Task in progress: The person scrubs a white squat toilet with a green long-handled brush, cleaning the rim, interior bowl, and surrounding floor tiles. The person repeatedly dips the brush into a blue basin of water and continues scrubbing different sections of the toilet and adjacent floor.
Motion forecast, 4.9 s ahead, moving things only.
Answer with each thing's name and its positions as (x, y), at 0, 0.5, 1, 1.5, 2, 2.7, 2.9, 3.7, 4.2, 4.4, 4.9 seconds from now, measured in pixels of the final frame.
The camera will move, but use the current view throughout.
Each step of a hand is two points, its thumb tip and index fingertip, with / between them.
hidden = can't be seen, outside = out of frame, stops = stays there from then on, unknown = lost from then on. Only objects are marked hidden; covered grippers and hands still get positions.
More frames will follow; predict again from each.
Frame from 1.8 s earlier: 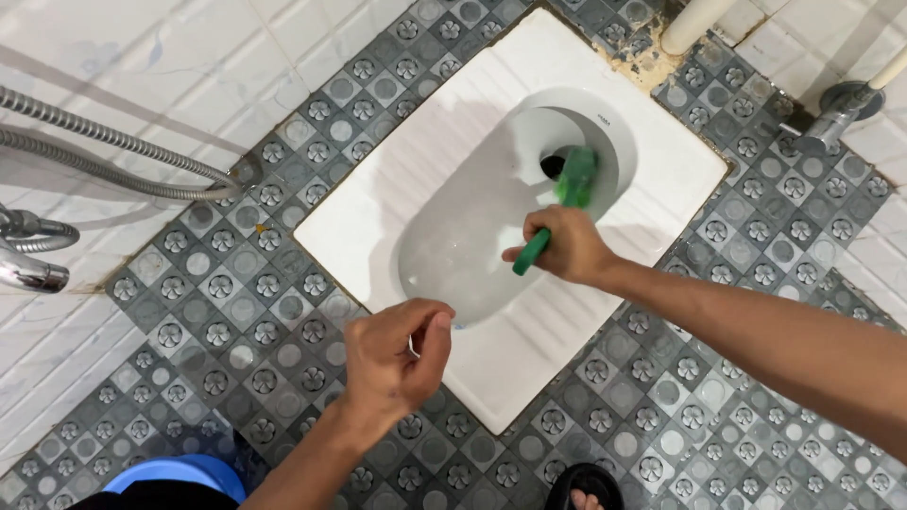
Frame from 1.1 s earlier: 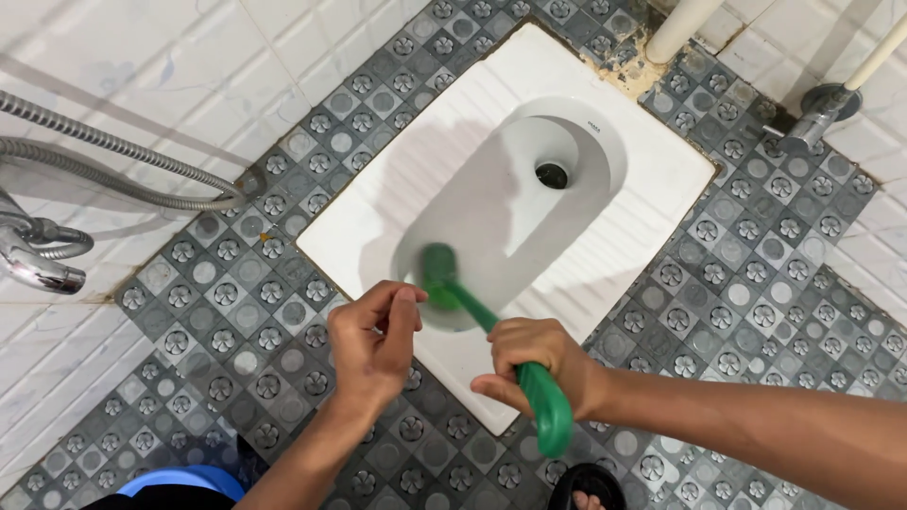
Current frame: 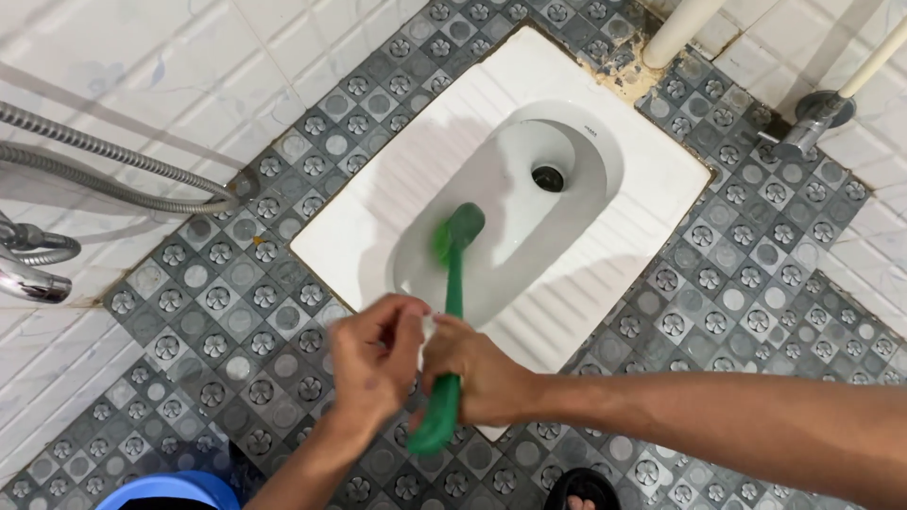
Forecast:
green long-handled toilet brush: (453, 306) (475, 222) (487, 205) (490, 278) (508, 283) (456, 376) (499, 334) (558, 221) (729, 298) (626, 220) (739, 159)
left hand: (422, 316)/(435, 323) (420, 313)/(436, 314) (417, 317)/(433, 321) (403, 300)/(423, 311) (406, 302)/(428, 312) (399, 303)/(419, 312) (420, 316)/(438, 321) (524, 341)/(509, 277) (636, 365)/(630, 353) (615, 340)/(608, 326) (671, 234)/(662, 244)
right hand: (438, 376)/(447, 367) (446, 264)/(453, 257) (454, 239)/(460, 237) (484, 369)/(467, 348) (486, 374)/(500, 354) (478, 490)/(496, 459) (495, 430)/(522, 405) (524, 315)/(514, 297) (672, 310)/(665, 303) (620, 262)/(609, 264) (689, 191)/(670, 191)

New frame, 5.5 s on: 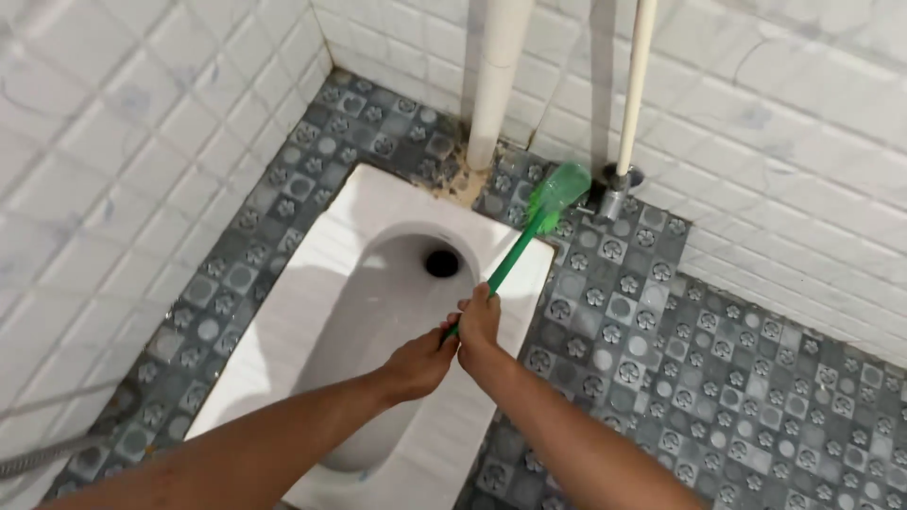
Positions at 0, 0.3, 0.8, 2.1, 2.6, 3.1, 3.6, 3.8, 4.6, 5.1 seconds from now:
green long-handled toilet brush: (513, 256) (498, 258) (537, 303) (525, 287) (536, 286) (499, 310) (585, 295) (543, 295) (483, 291) (270, 195)
left hand: (459, 342)/(456, 346) (469, 319)/(468, 347) (496, 298)/(492, 311) (437, 297)/(437, 305) (429, 306)/(429, 311) (426, 312)/(427, 315) (421, 321)/(424, 325) (421, 323)/(424, 327) (480, 366)/(467, 352) (263, 254)/(253, 266)
right hand: (486, 290)/(474, 295) (479, 277)/(481, 292) (527, 305)/(530, 308) (513, 308)/(523, 311) (534, 305)/(544, 309) (535, 346)/(547, 339) (571, 317)/(586, 322) (571, 334)/(587, 333) (474, 297)/(477, 308) (462, 336)/(469, 326)

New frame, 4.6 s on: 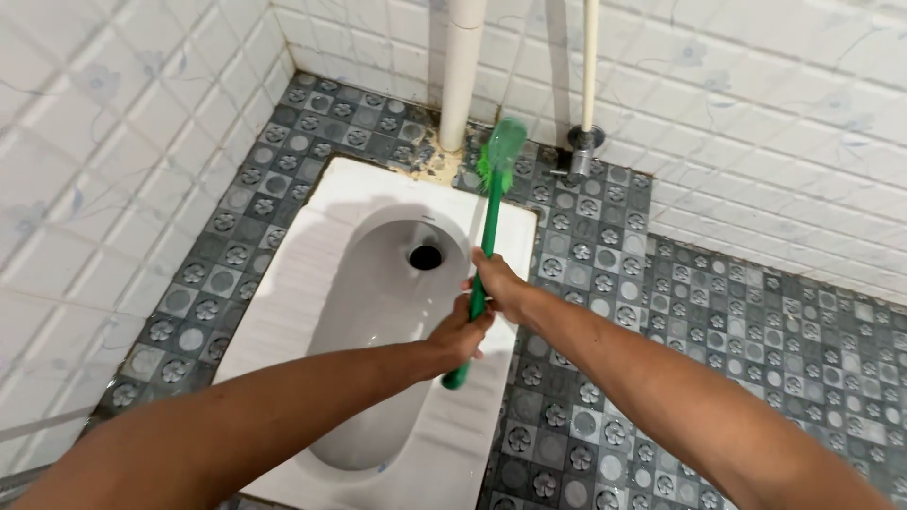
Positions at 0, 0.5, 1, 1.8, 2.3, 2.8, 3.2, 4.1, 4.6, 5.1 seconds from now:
green long-handled toilet brush: (488, 246) (264, 179) (318, 182) (342, 205) (298, 191) (300, 200) (316, 192) (359, 249) (347, 252) (351, 252)
left hand: (498, 311)/(480, 308) (263, 238)/(252, 255) (308, 237)/(294, 251) (310, 242)/(294, 256) (279, 238)/(264, 249) (291, 252)/(273, 262) (297, 243)/(277, 252) (302, 290)/(286, 293) (295, 304)/(281, 305) (312, 317)/(300, 322)
right hand: (480, 254)/(481, 270) (475, 288)/(478, 283) (480, 308)/(482, 302) (481, 317)/(482, 307) (479, 326)/(478, 315) (476, 331)/(475, 320) (473, 335)/(471, 325) stops

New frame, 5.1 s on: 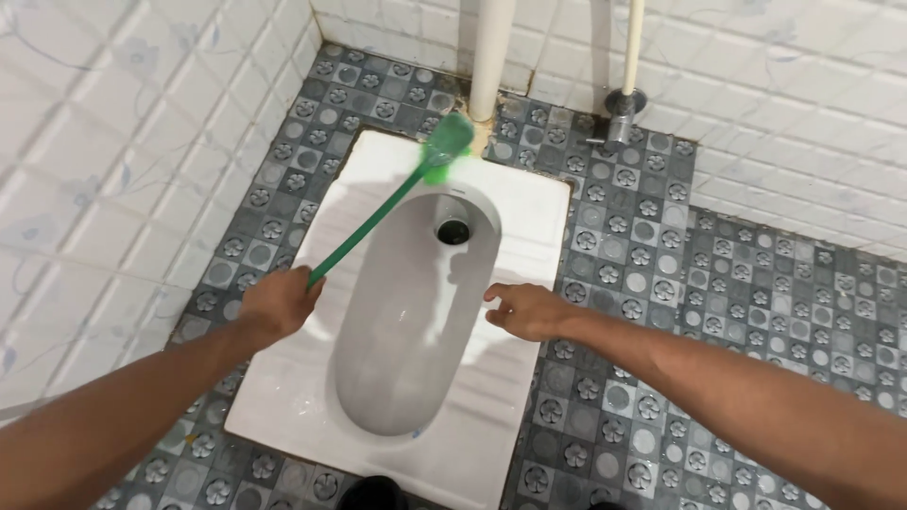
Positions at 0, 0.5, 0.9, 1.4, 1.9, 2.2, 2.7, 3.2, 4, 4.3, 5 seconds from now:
green long-handled toilet brush: (367, 227) (477, 234) (478, 232) (435, 283) (506, 200) (469, 212) (486, 216) (437, 309) (407, 344) (445, 226) (372, 307)
left hand: (330, 292)/(318, 297) (494, 329)/(481, 317) (464, 363)/(467, 353) (442, 373)/(439, 373) (453, 375)/(450, 373) (450, 360)/(449, 360) (414, 357)/(420, 354) (430, 383)/(435, 381) (407, 405)/(428, 397) (410, 431)/(423, 413) (397, 366)/(404, 342)
right hand: (490, 312)/(487, 303) (467, 294)/(477, 302) (513, 276)/(527, 275) (508, 290)/(513, 276) (539, 256)/(549, 257) (515, 235)/(526, 231) (531, 249)/(542, 247) (512, 302)/(524, 298) (477, 334)/(491, 321) (485, 277)/(500, 276) (438, 291)/(447, 281)

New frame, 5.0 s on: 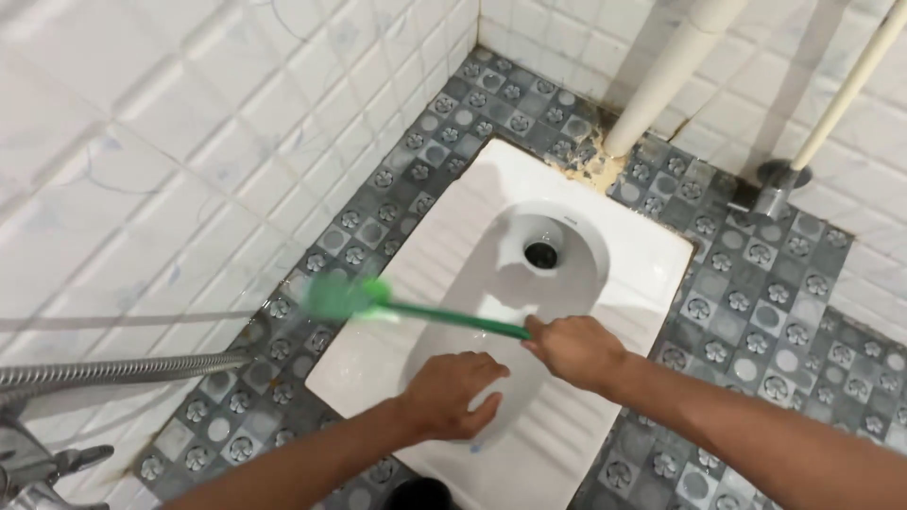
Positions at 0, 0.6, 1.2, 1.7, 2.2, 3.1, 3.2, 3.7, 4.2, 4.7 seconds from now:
green long-handled toilet brush: (465, 320) (524, 185) (507, 165) (507, 161) (522, 197) (542, 152) (556, 142) (541, 234) (601, 173) (572, 214)
left hand: (495, 394)/(505, 371) (489, 295)/(495, 282) (494, 296)/(489, 290) (492, 305)/(492, 303) (464, 395)/(468, 389) (421, 344)/(428, 328) (423, 345)/(431, 332) (432, 344)/(434, 334) (428, 351)/(430, 342) (426, 349)/(430, 335)
right hand: (537, 325)/(544, 315) (580, 204)/(586, 191) (558, 196)/(537, 157) (540, 198)/(521, 163) (550, 225)/(549, 209) (566, 202)/(552, 181) (565, 188)/(552, 156) (596, 257)/(555, 213) (630, 232)/(602, 202) (611, 249)/(595, 229)

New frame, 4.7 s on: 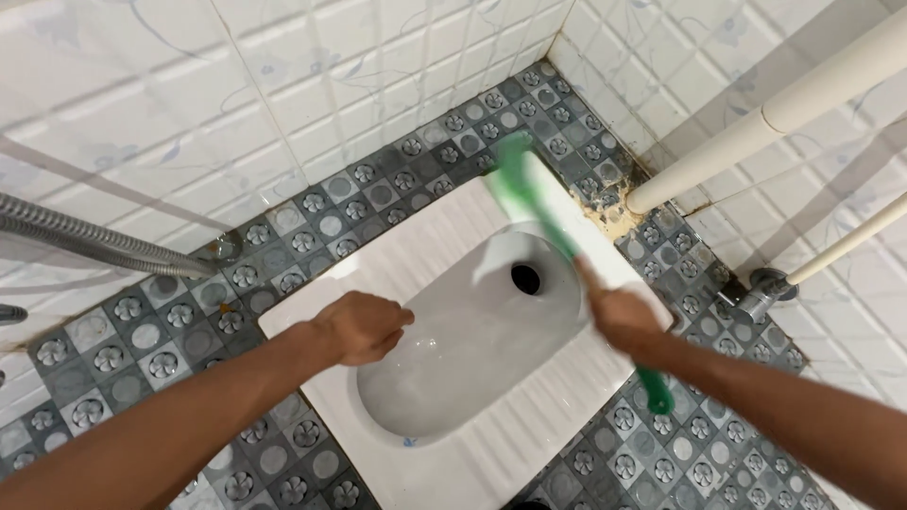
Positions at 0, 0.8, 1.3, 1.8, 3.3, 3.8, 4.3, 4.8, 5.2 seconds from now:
green long-handled toilet brush: (578, 262) (581, 166) (442, 289) (408, 288) outside (139, 501) (219, 497) (139, 415) (187, 437)
left hand: (399, 334)/(406, 323) (389, 343)/(387, 343) (378, 371)/(381, 367) (290, 477)/(298, 467) outside outside outside (114, 487)/(80, 490) (130, 494)/(96, 504)
right hand: (602, 306)/(593, 283) (593, 214)/(587, 167) (498, 300)/(473, 273) (456, 318)/(428, 299) (397, 441)/(380, 425) (392, 433)/(377, 420) (393, 436)/(385, 420) (415, 432)/(401, 418) (421, 432)/(405, 419)

